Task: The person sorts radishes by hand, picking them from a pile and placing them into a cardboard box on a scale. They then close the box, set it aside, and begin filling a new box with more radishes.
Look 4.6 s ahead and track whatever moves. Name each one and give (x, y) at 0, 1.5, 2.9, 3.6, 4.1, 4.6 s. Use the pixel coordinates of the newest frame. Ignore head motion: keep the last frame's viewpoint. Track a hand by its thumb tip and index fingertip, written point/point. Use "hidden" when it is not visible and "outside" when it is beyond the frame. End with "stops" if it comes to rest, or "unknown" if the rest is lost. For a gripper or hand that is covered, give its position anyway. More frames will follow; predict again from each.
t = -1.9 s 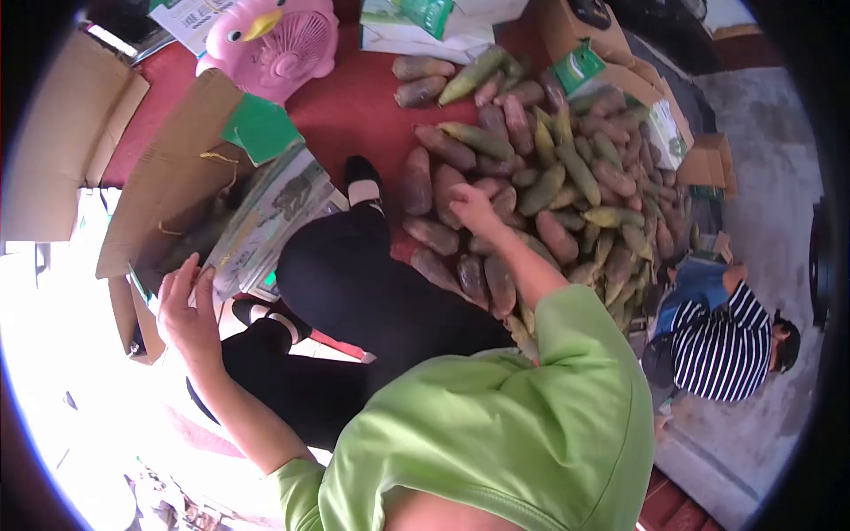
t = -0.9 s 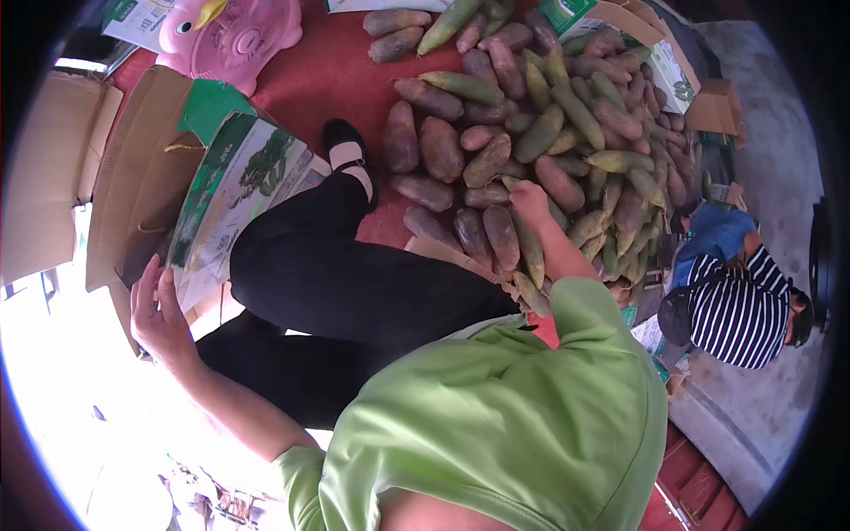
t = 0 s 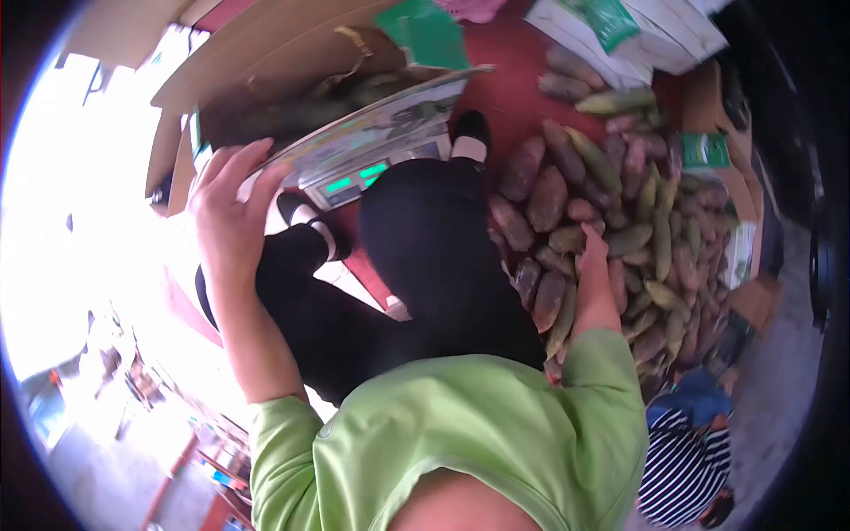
yellow-green radish: (594, 288) (594, 288) (578, 271) (596, 293) (670, 142) (193, 81)
left hand: (281, 166)/(264, 146) (262, 162)/(259, 145) (270, 152)/(250, 138) (271, 165)/(259, 158) (275, 174)/(267, 168) (271, 174)/(264, 170)
right hand: (583, 222)/(587, 228) (568, 86)/(580, 51) (579, 244)/(579, 247) (618, 245)/(614, 244) unknown

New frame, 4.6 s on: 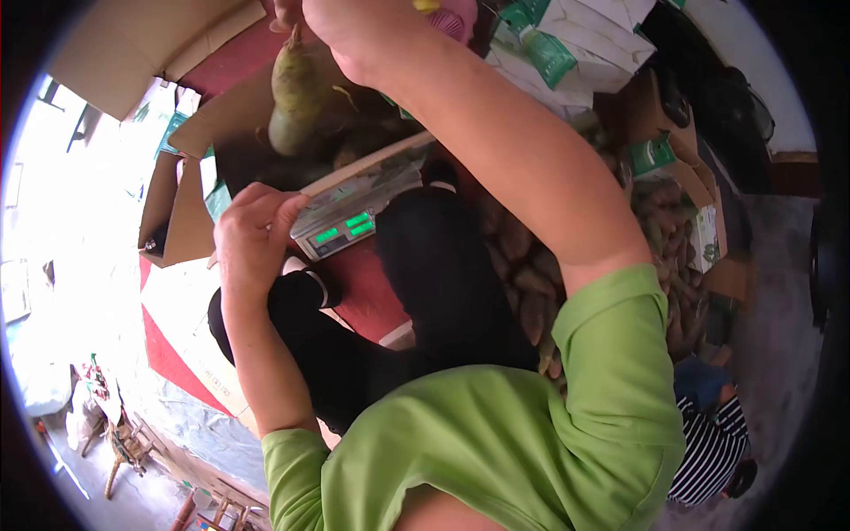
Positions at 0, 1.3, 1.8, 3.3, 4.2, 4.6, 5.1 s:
slender green radish: (548, 331) (548, 331) (556, 314) hidden hidden hidden hidden
left hand: (304, 198)/(295, 196) (265, 176)/(266, 170) (289, 184)/(288, 176) (282, 187)/(276, 182) (270, 181)/(273, 169) (258, 177)/(263, 167) (245, 172)/(248, 165)
right hand: outside (544, 335)/(559, 321) (546, 331)/(565, 320) (513, 174)/(515, 156) (502, 293)/(503, 288) (518, 305)/(521, 301) (607, 314)/(610, 312)

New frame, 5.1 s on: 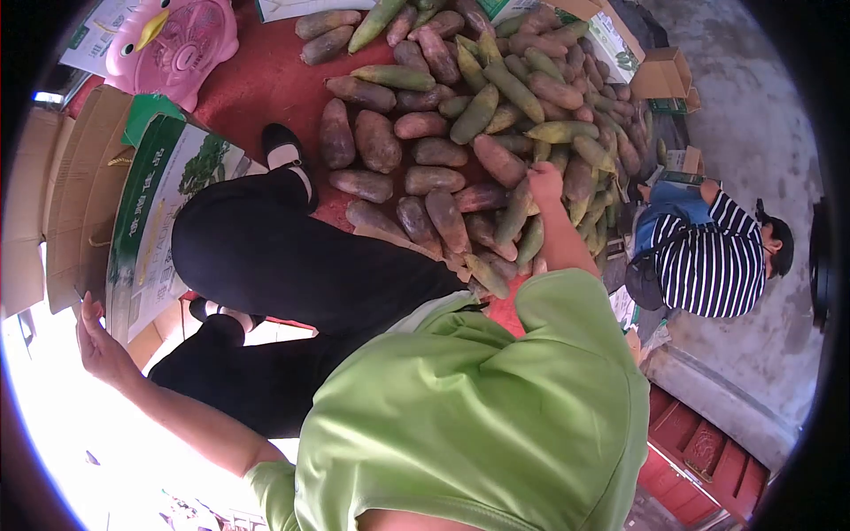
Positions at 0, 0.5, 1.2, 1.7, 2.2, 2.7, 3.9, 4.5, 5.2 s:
green and white cardboard box: (133, 212) (133, 212) (133, 212) (133, 212) (133, 212) (133, 212) (133, 212) (136, 214) (133, 252)
long olive-green radish: (515, 212) (517, 208) (493, 218) (464, 199) (404, 162) (460, 152) hidden hidden hidden
left hand: (85, 306)/(87, 295) (81, 318)/(84, 304) (89, 312)/(88, 299) (102, 301)/(101, 298) (97, 311)/(97, 303) (95, 304)/(94, 295) (84, 349)/(96, 334) (93, 328)/(107, 316) (115, 363)/(121, 354)
right hand: (528, 171)/(532, 167) (534, 165)/(539, 168) (494, 169)/(497, 167) (482, 161)/(480, 158) (442, 132)/(437, 130) (483, 121)/(480, 120) (155, 63)/(156, 63) (161, 90)/(157, 91) (133, 138)/(130, 114)

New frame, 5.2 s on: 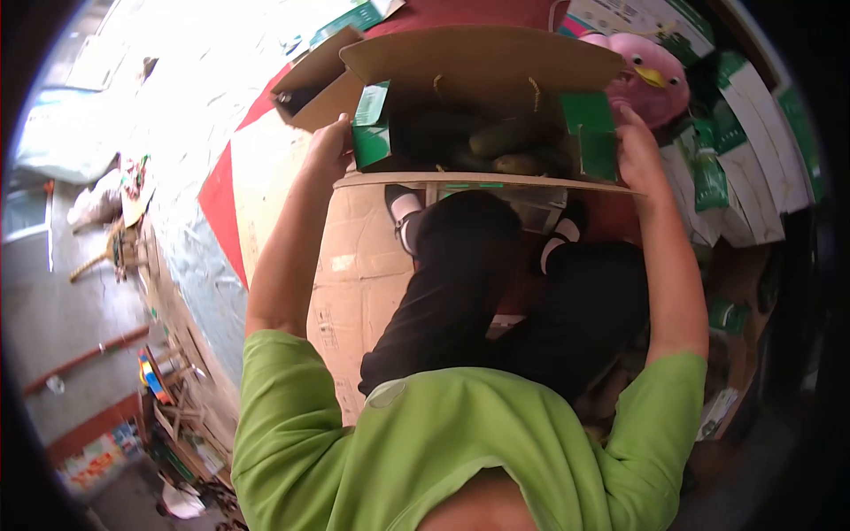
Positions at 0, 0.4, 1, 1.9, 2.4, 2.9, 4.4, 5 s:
green and white cardboard box: (481, 126) (327, 195) (303, 329) hidden hidden hidden (268, 325) (268, 325)
green and white cardboard box: hidden hidden hidden hidden hidden hidden (618, 58) (531, 104)
left hand: (345, 115)/(359, 122) (229, 247)/(241, 237) (219, 307)/(236, 299) (491, 147)/(505, 138) (553, 176)/(552, 168) (547, 165)/(540, 158) (448, 90)/outside (492, 162)/(516, 147)
right hand: (611, 131)/(613, 107) (420, 133)/(429, 100) (329, 249)/(337, 258) (782, 200)/(787, 191) unknown

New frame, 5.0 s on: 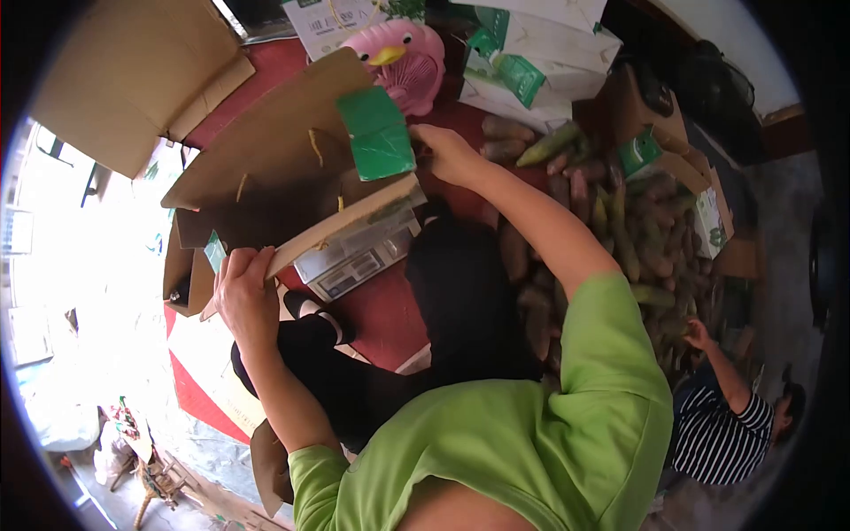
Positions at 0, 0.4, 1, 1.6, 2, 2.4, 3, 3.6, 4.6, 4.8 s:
green and white cardboard box: (305, 179) (307, 203) stops
long olive-green radish: (565, 289) (565, 289) (565, 289) (561, 276) (555, 273) (537, 203) (261, 198) hidden hidden hidden
left hand: (268, 272)/(269, 251) (293, 254)/(298, 239) (302, 257)/(308, 239) (301, 261)/(310, 242) (304, 263)/(309, 243) (298, 256)/(304, 242) (297, 258)/(305, 241) (300, 256)/(306, 242) (301, 252)/(299, 239) (299, 251)/(298, 241)
right hand: (420, 161)/(400, 136) (469, 196)/(465, 180) (541, 318)/(542, 312) (555, 293)/(576, 280) (551, 295)/(568, 279) (527, 220)/(539, 194) (317, 202)/(287, 174) (405, 153)/(396, 133) (556, 315)/(558, 311) (571, 289)/(574, 286)

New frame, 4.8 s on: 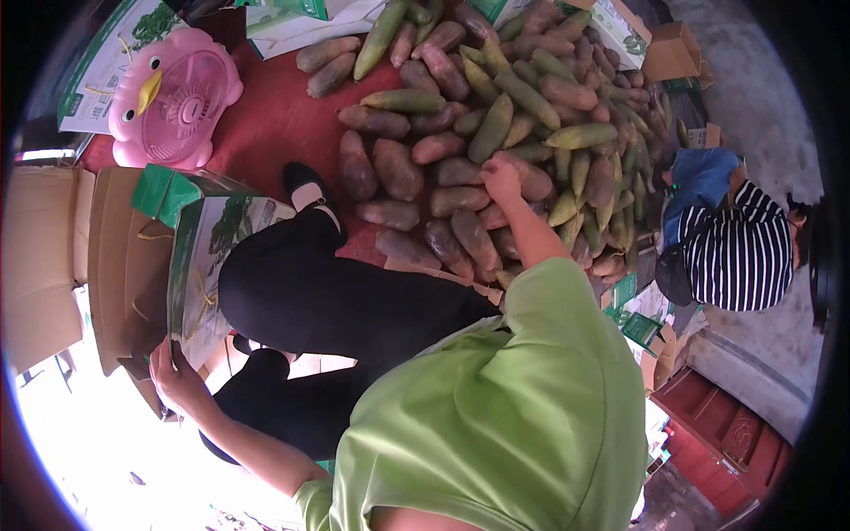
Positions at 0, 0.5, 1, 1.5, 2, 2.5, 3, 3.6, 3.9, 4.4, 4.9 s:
plump green radish: (491, 127) (491, 127) (488, 127) (484, 131) (294, 92) (126, 331) hidden hidden hidden hidden hidden
right hand: (482, 174)/(485, 168) (491, 124)/(512, 124) (490, 117)/(511, 118) (479, 123)/(501, 123) (317, 103)/(327, 51) (144, 308)/(115, 304) (111, 310)/(99, 303) (442, 151)/(447, 143) (436, 120)/(444, 97) (422, 110)/(424, 91) (413, 121)/(412, 125)

